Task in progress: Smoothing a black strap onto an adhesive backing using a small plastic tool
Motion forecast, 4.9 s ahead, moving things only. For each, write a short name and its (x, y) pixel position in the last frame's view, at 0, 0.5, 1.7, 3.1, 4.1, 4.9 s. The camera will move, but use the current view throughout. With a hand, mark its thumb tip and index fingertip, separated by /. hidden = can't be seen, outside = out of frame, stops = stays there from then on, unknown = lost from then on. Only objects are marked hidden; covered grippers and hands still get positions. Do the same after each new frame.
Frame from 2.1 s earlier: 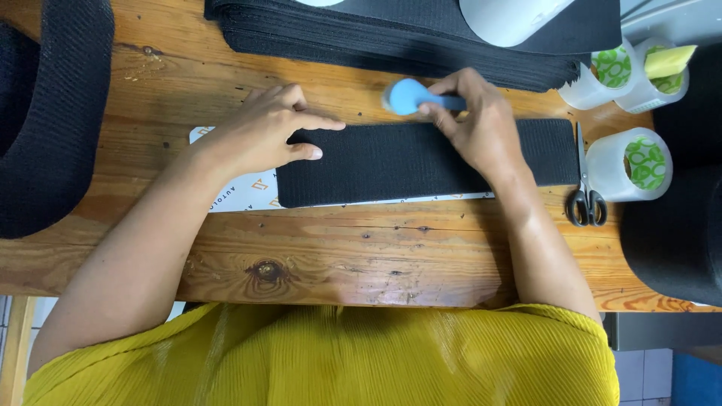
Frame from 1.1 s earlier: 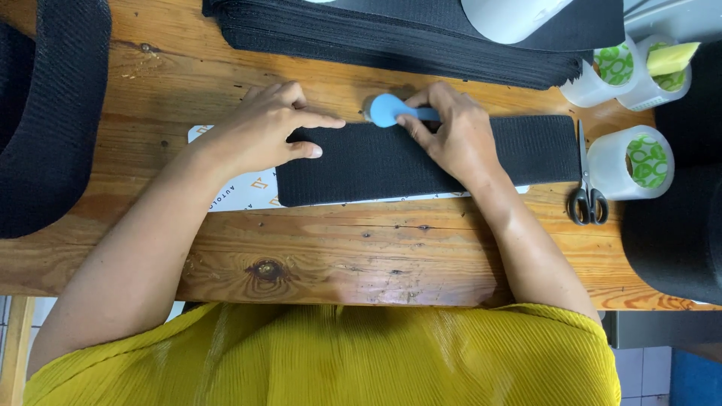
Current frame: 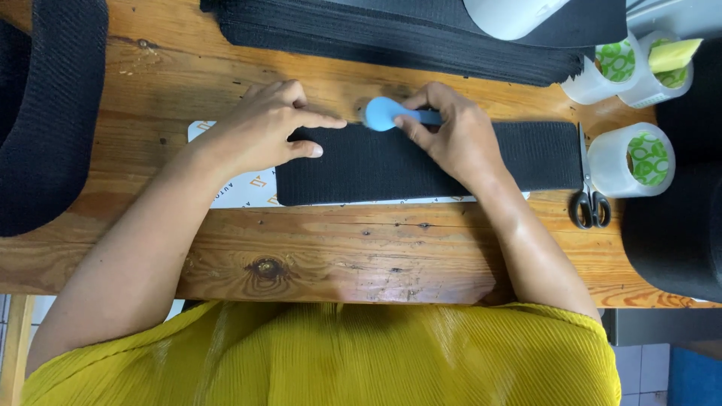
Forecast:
small light-blue plastic brush: (394, 115) (408, 104) (401, 105) (357, 160) (408, 103) (374, 133)
left hand: (319, 152)/(330, 128) (321, 152)/(331, 130) (320, 152)/(331, 130) (322, 152)/(333, 127) (311, 164)/(329, 117) (324, 167)/(328, 123)
right hand: (402, 124)/(409, 108) (413, 113)/(421, 99) (408, 115)/(417, 98) (362, 169)/(365, 154) (411, 111)/(422, 98) (380, 135)/(382, 121)

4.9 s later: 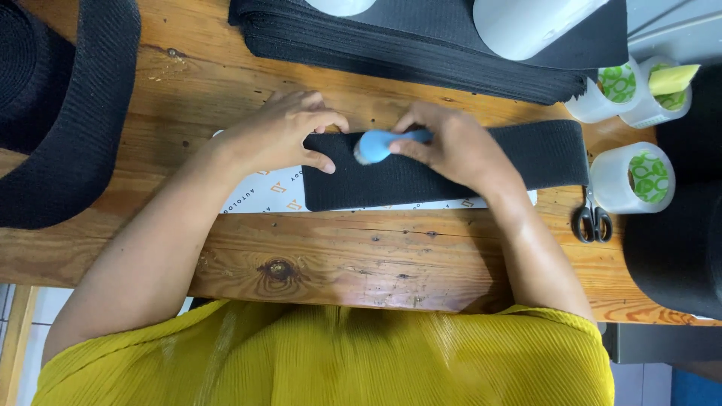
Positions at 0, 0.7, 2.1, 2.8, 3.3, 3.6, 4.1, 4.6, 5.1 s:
small light-blue plastic brush: (386, 143) (427, 110) (376, 122) (374, 127) (373, 121) (363, 136) (372, 120) (374, 118) (370, 124)
left hand: (336, 174)/(341, 132) (330, 173)/(345, 138) (333, 172)/(339, 115) (332, 172)/(342, 90) stops
right hand: (392, 145)/(394, 131) (430, 117)/(446, 105) (382, 129)/(392, 117) (371, 129)/(385, 119) (367, 125)/(384, 115) (362, 139)/(376, 129) (372, 122)/(385, 111) (371, 120)/(384, 106) (360, 136)/(380, 116)

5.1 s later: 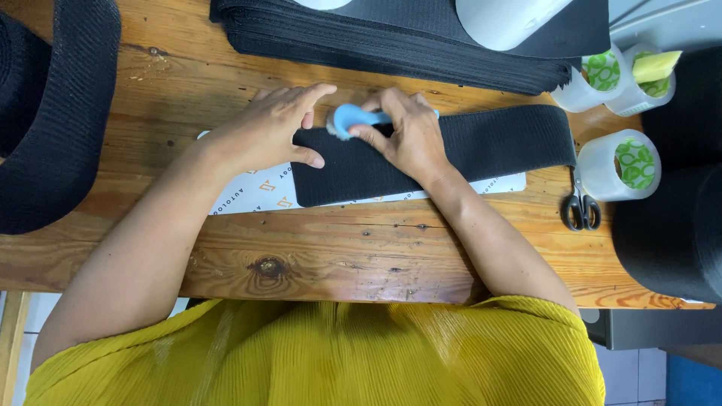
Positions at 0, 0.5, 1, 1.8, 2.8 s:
small light-blue plastic brush: (359, 118) (353, 137) (360, 117) (373, 98) (359, 111)
right hand: (349, 131)/(369, 111) (347, 150)/(363, 127) (351, 130)/(369, 110) (364, 112)/(384, 91) (354, 122)/(374, 101)

